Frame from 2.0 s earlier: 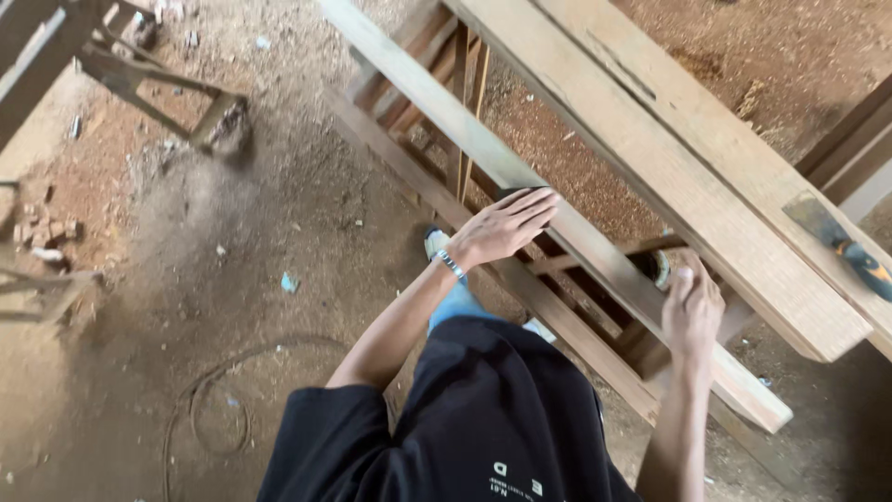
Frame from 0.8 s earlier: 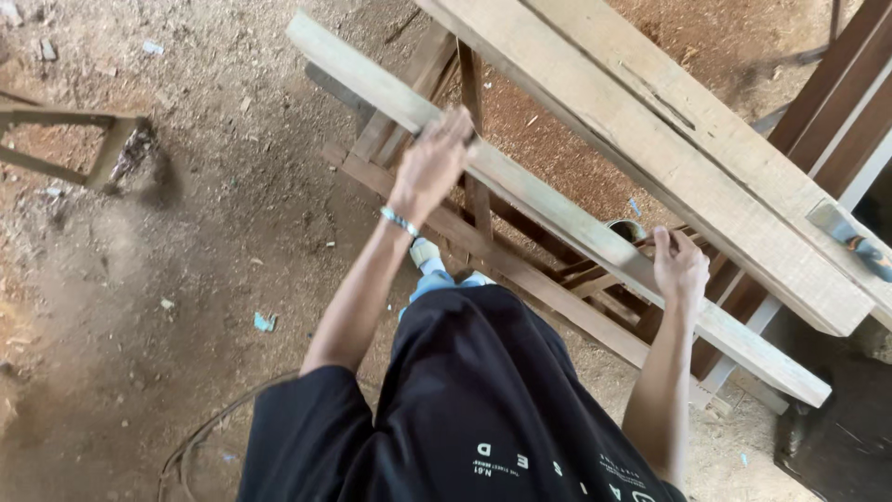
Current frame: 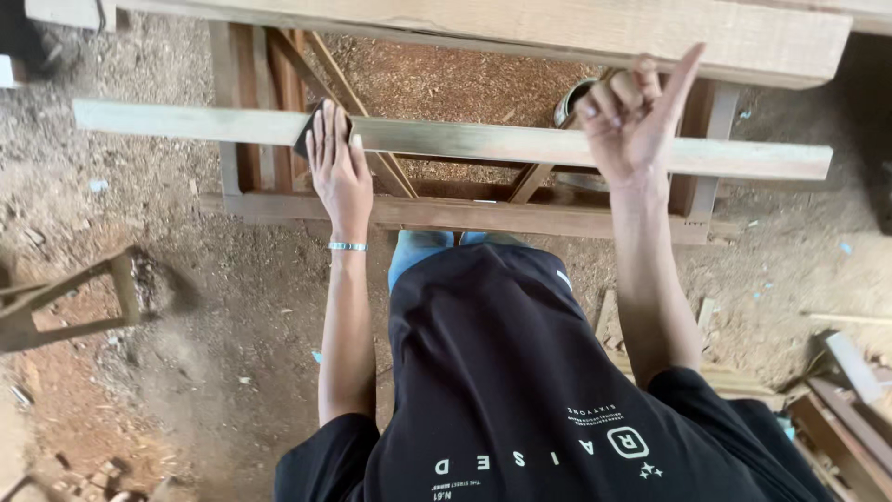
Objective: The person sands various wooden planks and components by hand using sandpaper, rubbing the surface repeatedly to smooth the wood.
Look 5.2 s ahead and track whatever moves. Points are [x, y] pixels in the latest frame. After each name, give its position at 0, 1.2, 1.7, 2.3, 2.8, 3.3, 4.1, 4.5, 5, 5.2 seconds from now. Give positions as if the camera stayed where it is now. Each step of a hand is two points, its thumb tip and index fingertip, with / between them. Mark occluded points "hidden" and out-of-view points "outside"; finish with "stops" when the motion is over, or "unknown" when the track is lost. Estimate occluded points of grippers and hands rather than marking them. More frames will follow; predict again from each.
dark sandpaper piece: [322, 135] [366, 139] [367, 149] [337, 150] [347, 147] [312, 162] [166, 128] [174, 126] [163, 130] [159, 121]
left hand: [353, 134]/[337, 104] [403, 147]/[388, 114] [410, 160]/[387, 127] [368, 167]/[362, 133] [381, 166]/[369, 133] [348, 172]/[343, 146] [209, 117]/[174, 98] [215, 129]/[194, 106] [191, 119]/[171, 102] [174, 101]/[153, 84]
right hand: [703, 59]/[644, 84] [598, 65]/[572, 87] [586, 49]/[566, 76] [565, 83]/[565, 97] [579, 83]/[584, 93] [573, 96]/[580, 108] [587, 78]/[578, 91] [585, 76]/[570, 78] [581, 71]/[577, 93] [587, 73]/[578, 90]

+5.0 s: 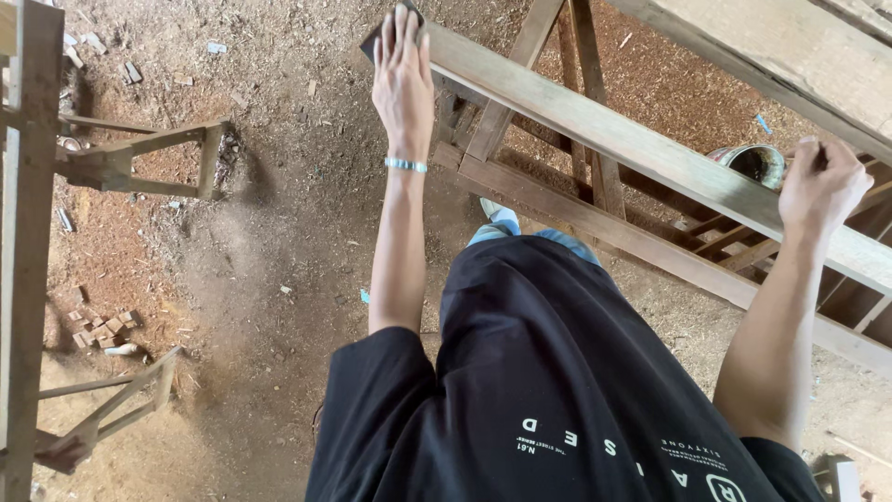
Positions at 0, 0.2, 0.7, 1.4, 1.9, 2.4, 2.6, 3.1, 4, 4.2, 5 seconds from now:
dark sandpaper piece: [392, 35] [394, 24] [415, 37] [469, 66] [474, 70] [440, 43] [405, 26] [423, 27] [408, 39] [474, 67] [410, 19]
left hand: [426, 35]/[412, 10] [423, 11]/outside [459, 40]/[443, 11] [489, 92]/[499, 61] [491, 89]/[497, 60] [468, 63]/[460, 46] [453, 28]/[433, 0] [468, 36]/[446, 6] [451, 45]/[439, 18] [502, 82]/[498, 49] [452, 32]/[443, 3]
right hand: [819, 151]/[799, 169] [820, 155]/[798, 166] [813, 153]/[793, 162] [816, 153]/[798, 170] [823, 138]/[806, 155] [827, 137]/[805, 144] [827, 137]/[801, 145] [830, 138]/[806, 148] [824, 137]/[804, 153] [822, 132]/[805, 153] [836, 125]/[810, 134]

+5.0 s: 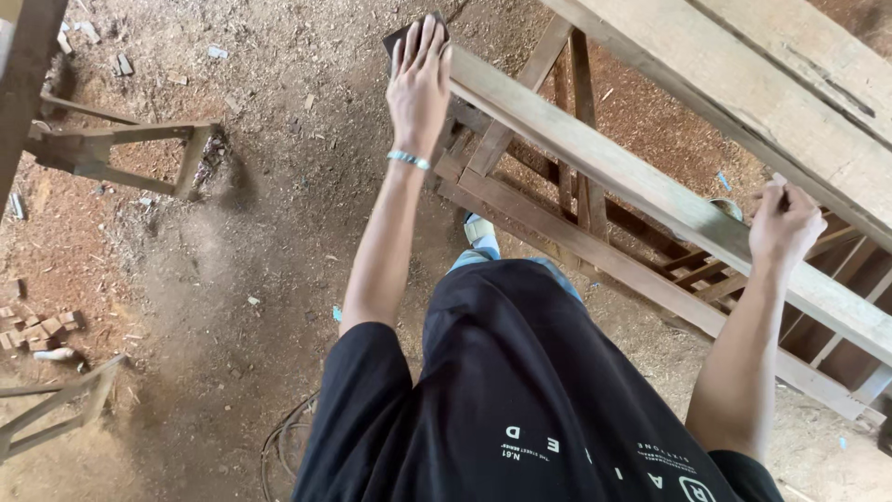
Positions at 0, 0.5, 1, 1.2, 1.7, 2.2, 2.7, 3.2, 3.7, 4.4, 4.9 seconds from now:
dark sandpaper piece: [415, 40] [417, 48] [427, 61] [434, 46] [435, 49] [436, 58] [433, 45] [448, 54] [465, 64] [460, 77] [493, 105]
left hand: [454, 59]/[449, 31] [451, 66]/[448, 42] [457, 82]/[458, 57] [476, 56]/[469, 32] [474, 58]/[465, 33] [472, 69]/[463, 42] [472, 48]/[461, 24] [482, 59]/[471, 30] [497, 73]/[489, 45] [485, 100]/[492, 81] [512, 129]/[517, 102]
right hand: [780, 192]/[758, 197] [773, 194]/[752, 201] [777, 194]/[755, 196] [781, 195]/[758, 194] [777, 193]/[754, 192] [768, 194]/[752, 207] [768, 192]/[749, 201] [772, 193]/[754, 205] [772, 193]/[756, 210] [769, 205]/[762, 214] [766, 215]/[749, 228]

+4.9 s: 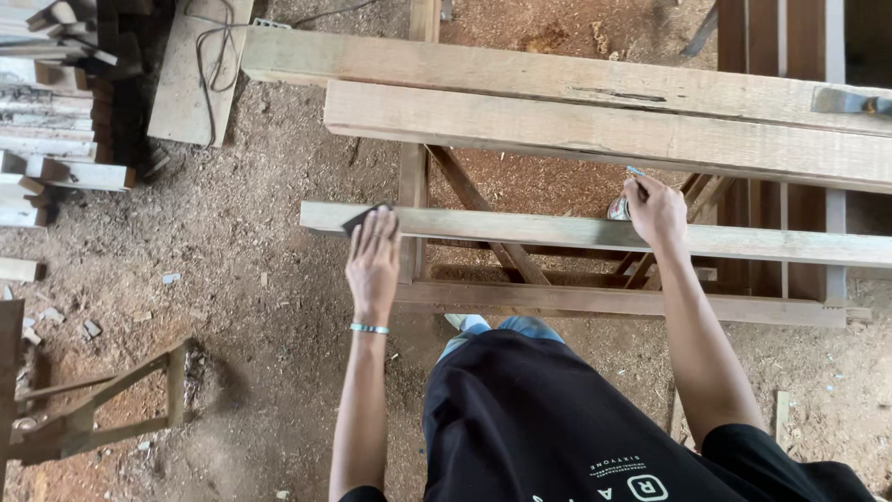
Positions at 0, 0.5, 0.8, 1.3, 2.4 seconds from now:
dark sandpaper piece: [369, 223] [368, 220] [347, 217] [352, 213] [328, 211]
left hand: [394, 232]/[387, 211] [390, 227]/[383, 207] [380, 210]/[369, 195] [380, 207]/[371, 193] [361, 204]/[348, 189]

